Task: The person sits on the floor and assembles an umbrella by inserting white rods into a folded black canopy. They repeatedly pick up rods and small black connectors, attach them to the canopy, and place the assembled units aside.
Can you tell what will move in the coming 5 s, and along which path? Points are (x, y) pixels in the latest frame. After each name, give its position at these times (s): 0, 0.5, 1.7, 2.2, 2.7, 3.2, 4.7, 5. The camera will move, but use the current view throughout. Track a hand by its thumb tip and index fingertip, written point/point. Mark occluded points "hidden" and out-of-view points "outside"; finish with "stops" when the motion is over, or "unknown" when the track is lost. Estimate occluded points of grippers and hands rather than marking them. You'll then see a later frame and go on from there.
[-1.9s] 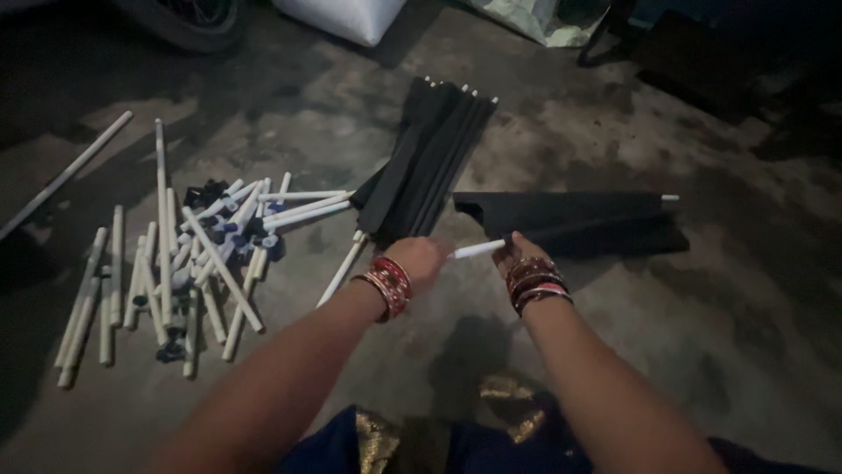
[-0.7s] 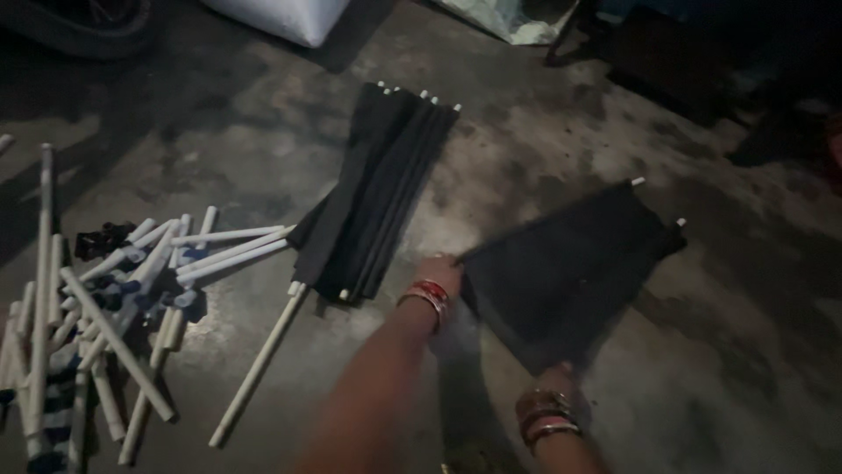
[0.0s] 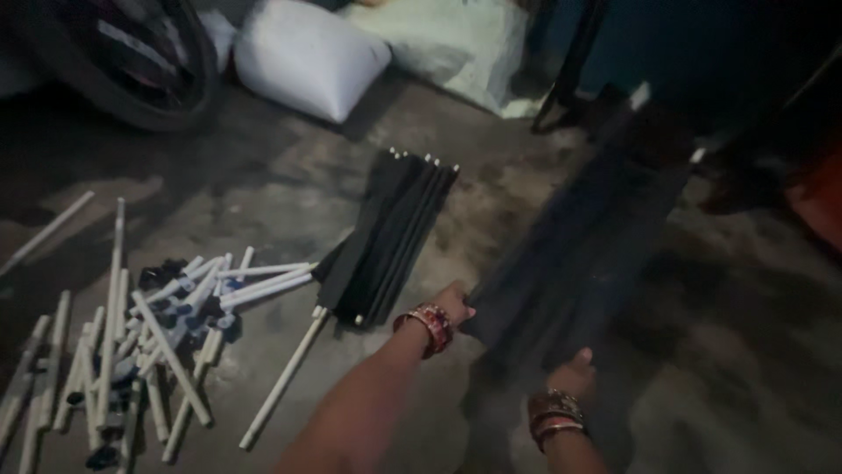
black fabric panel with rods: (585, 244) (585, 97) (387, 233) (391, 233) (409, 209) (407, 217) (396, 222) (396, 222)
left hand: (470, 312)/(470, 300) (450, 276)/(435, 237) (309, 267)/(312, 254) (338, 285)/(341, 249) (387, 282)/(368, 249) (346, 297)/(331, 272) (46, 366)/(47, 328) (68, 332)/(75, 316)
right hand: (587, 350)/(574, 367) (556, 316)/(570, 316) (402, 296)/(403, 306) (392, 286)/(412, 296) (407, 252)/(402, 261) (365, 307)/(379, 280) (226, 349)/(228, 307) (245, 342)/(249, 306)

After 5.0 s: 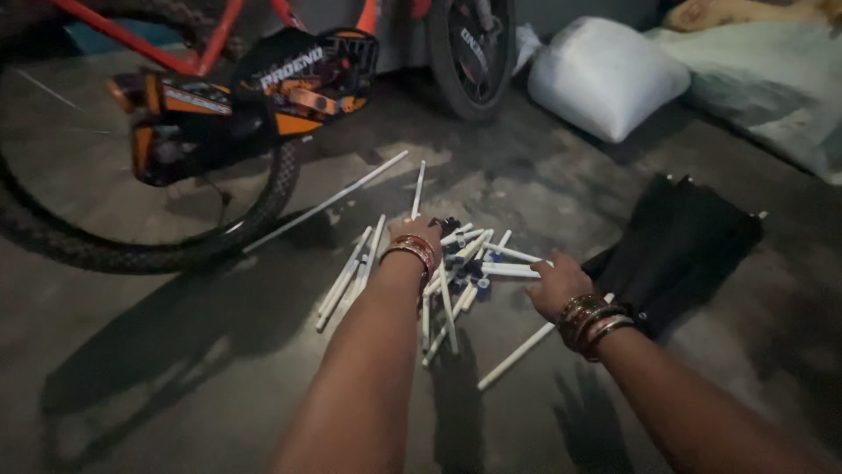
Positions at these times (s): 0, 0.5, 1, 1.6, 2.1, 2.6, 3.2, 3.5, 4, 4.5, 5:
short white rod: (516, 254) (523, 259) (517, 271) (524, 296) (535, 316) (573, 257) (604, 235) (614, 257) (597, 264) (611, 263) (607, 266)
short white rod: (513, 273) (513, 273) (513, 273) (534, 298) (525, 301) (576, 291) stops
black plastic connector: hidden hidden hidden (475, 260) (454, 252) (496, 224) (537, 183) (532, 200) (534, 219) (546, 218) (547, 224)
medium white rod: (529, 345) (529, 345) (529, 345) (540, 294) (553, 343) (589, 381) stops
medium white rod: (536, 260) (536, 260) (536, 260) (522, 323) (535, 362) stops
left hand: (435, 238)/(434, 229) (451, 238)/(452, 217) (473, 248)/(466, 239) (491, 273)/(484, 269) (455, 260)/(461, 250) (492, 223)/(495, 209) (538, 183)/(538, 173) (532, 206)/(534, 186) (543, 225)/(539, 202) (550, 228)/(547, 198) (550, 232)/(546, 206)
right hand: (529, 289)/(535, 264) (534, 290)/(533, 266) (520, 300)/(522, 261) (529, 335)/(524, 287) (534, 322)/(536, 320) (583, 267)/(583, 260) (617, 252)/(613, 236) (630, 275)/(625, 259) (611, 275)/(604, 260) (623, 273)/(617, 257) (622, 277)/(616, 261)

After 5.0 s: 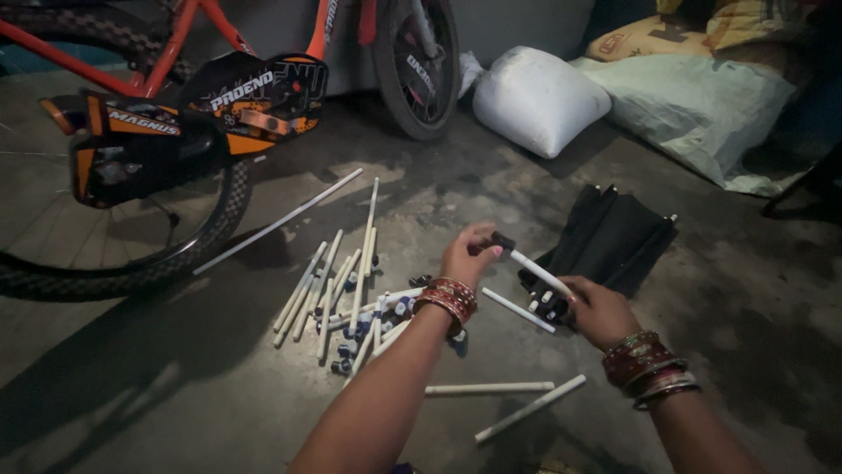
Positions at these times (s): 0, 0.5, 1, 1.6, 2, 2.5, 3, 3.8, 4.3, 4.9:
short white rod: (554, 282) (556, 280) (556, 281) (557, 278) (578, 281) (616, 270) (618, 272) (575, 272) (564, 308) (559, 292)
black plastic connector: (495, 242) (492, 246) (497, 257) (505, 237) (481, 244) (521, 269) (534, 267) (507, 272) (513, 278) (510, 263)
left hand: (497, 251)/(493, 225) (497, 262)/(495, 227) (504, 268)/(512, 240) (510, 247)/(515, 220) (482, 242)/(483, 229) (520, 274)/(523, 256) (538, 273)/(542, 253) (506, 268)/(509, 262) (515, 286)/(524, 270) (526, 258)/(516, 274)
right hand: (567, 294)/(561, 278) (569, 295)/(563, 281) (572, 294)/(555, 274) (570, 280)/(567, 286) (581, 276)/(559, 273) (608, 266)/(598, 260) (601, 269)/(610, 269) (571, 292)/(576, 265) (556, 304)/(557, 319) (557, 293)/(552, 285)

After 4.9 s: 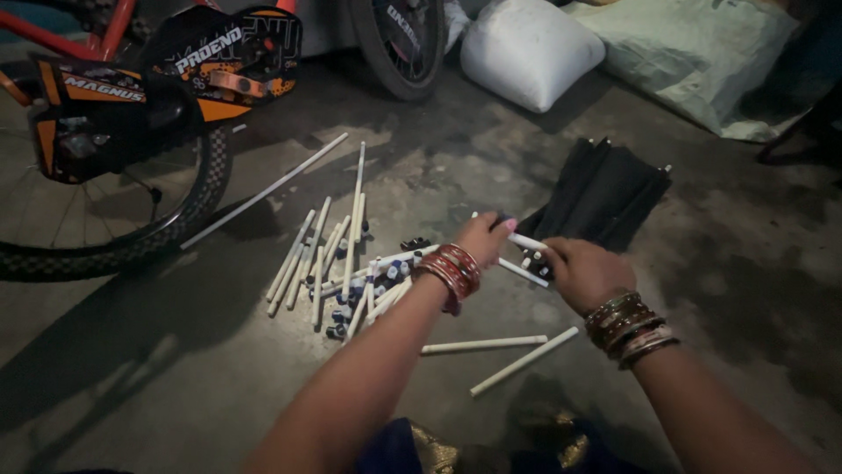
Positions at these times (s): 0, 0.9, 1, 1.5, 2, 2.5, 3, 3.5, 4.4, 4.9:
short white rod: (550, 250) (553, 294) (552, 300) (551, 305) (559, 301) (556, 300) stops
black plastic connector: (500, 224) (515, 269) (516, 274) (516, 286) (514, 271) stops
black plastic connector: hidden hidden hidden hidden hidden (510, 272) (562, 285) (561, 287) (561, 270) (565, 266)
left hand: (515, 218)/(505, 234) (436, 250)/(424, 241) (431, 262)/(421, 250) (409, 261)/(413, 251) (442, 281)/(443, 282) (498, 272)/(506, 258) (438, 293)/(443, 281) (477, 268)/(482, 254) (499, 264)/(509, 252) (507, 266)/(508, 263)
right hand: (547, 251)/(542, 243) (558, 302)/(553, 292) (558, 305)/(549, 292) (563, 317)/(553, 308) (537, 300)/(529, 285) (517, 266)/(513, 260) (570, 278)/(564, 274) (571, 279)/(565, 277) (574, 276)/(575, 270) (569, 269)/(570, 263)

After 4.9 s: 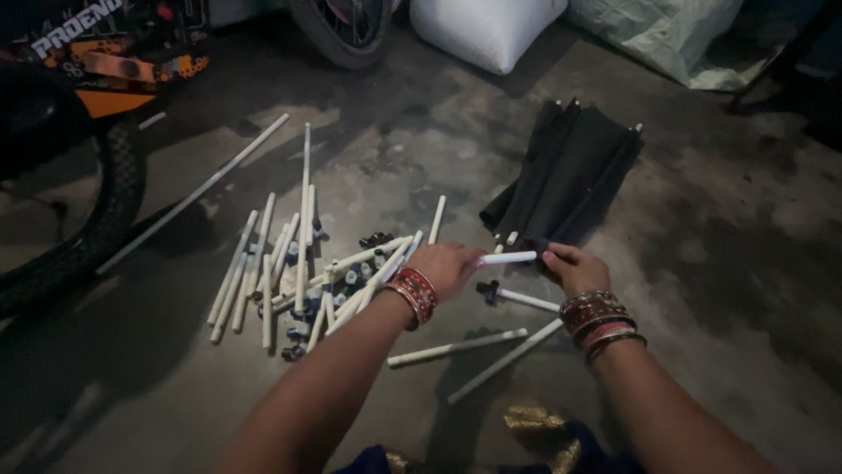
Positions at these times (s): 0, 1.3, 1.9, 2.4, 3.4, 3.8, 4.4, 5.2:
short white rod: (533, 302) (533, 302) (533, 302) (533, 302) (570, 275) (593, 297) stops
short white rod: (492, 258) (489, 268) (496, 273) (522, 257) (615, 279) (623, 280) (617, 299) (617, 299)
black plastic connector: (543, 253) (539, 260) (542, 272) (568, 273) (624, 321) (632, 323) (628, 344) (628, 344)
medium white rod: (505, 361) (505, 361) (505, 361) (505, 361) (505, 361) (505, 361) (504, 351) (439, 336)
medium white rod: (458, 346) (458, 346) (458, 346) (458, 346) (458, 346) (458, 346) (443, 325) (425, 339)
left hand: (480, 263)/(481, 258) (486, 272)/(486, 264) (483, 279)/(488, 272) (488, 256)/(499, 233) (571, 309)/(563, 292) (532, 320)/(537, 307) (454, 312)/(460, 305) (376, 256)/(385, 251)
right hand: (548, 256)/(548, 249) (550, 247)/(537, 251) (551, 261)/(543, 268) (572, 275)/(562, 268) (622, 321)/(622, 316) (624, 321)/(642, 314) (520, 329)/(515, 331) (460, 301)/(455, 301)

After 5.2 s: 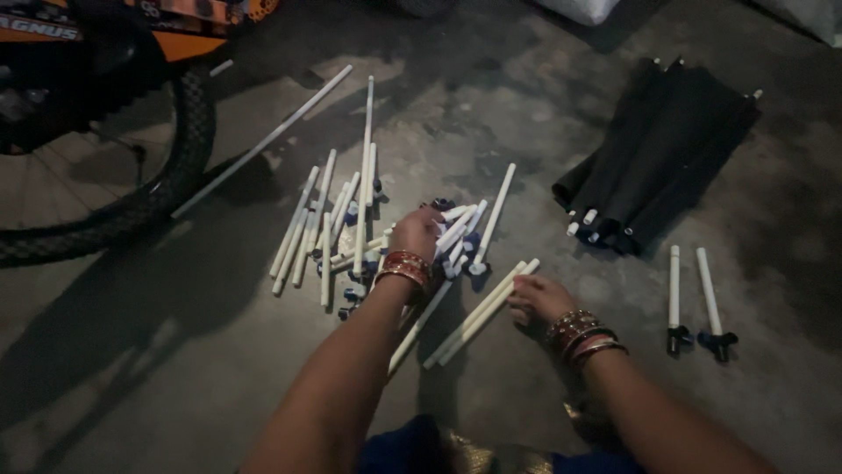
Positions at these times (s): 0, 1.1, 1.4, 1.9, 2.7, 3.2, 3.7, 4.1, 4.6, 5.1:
medium white rod: (489, 313) (479, 326) (478, 325) (484, 334) (516, 369) stops
medium white rod: (475, 315) (464, 327) (466, 325) (475, 332) stops
medium white rod: hidden hidden hidden (459, 270) (520, 259) (530, 256) (500, 288) (479, 287) (473, 293) (473, 293)
pair of short white rods: hidden hidden hidden hidden hidden (433, 278) (456, 260) (460, 248) (531, 272) (563, 289)
left hand: (430, 224)/(439, 219) (435, 256)/(437, 254) (435, 252)/(438, 252) (436, 258)/(436, 256) (489, 264)/(498, 261) (432, 233)/(435, 230) (443, 263)/(443, 262) (455, 267)/(457, 253) (448, 217)/(457, 194) (442, 186)/(448, 179)
right hand: (515, 279)/(509, 278) (519, 267)/(513, 264) (522, 267)/(514, 263) (524, 267)/(518, 262) (530, 254)/(522, 256) (560, 252)/(551, 249) (518, 268)/(512, 273) (509, 262)/(503, 264) (553, 241)/(536, 245) (585, 260)/(570, 262)

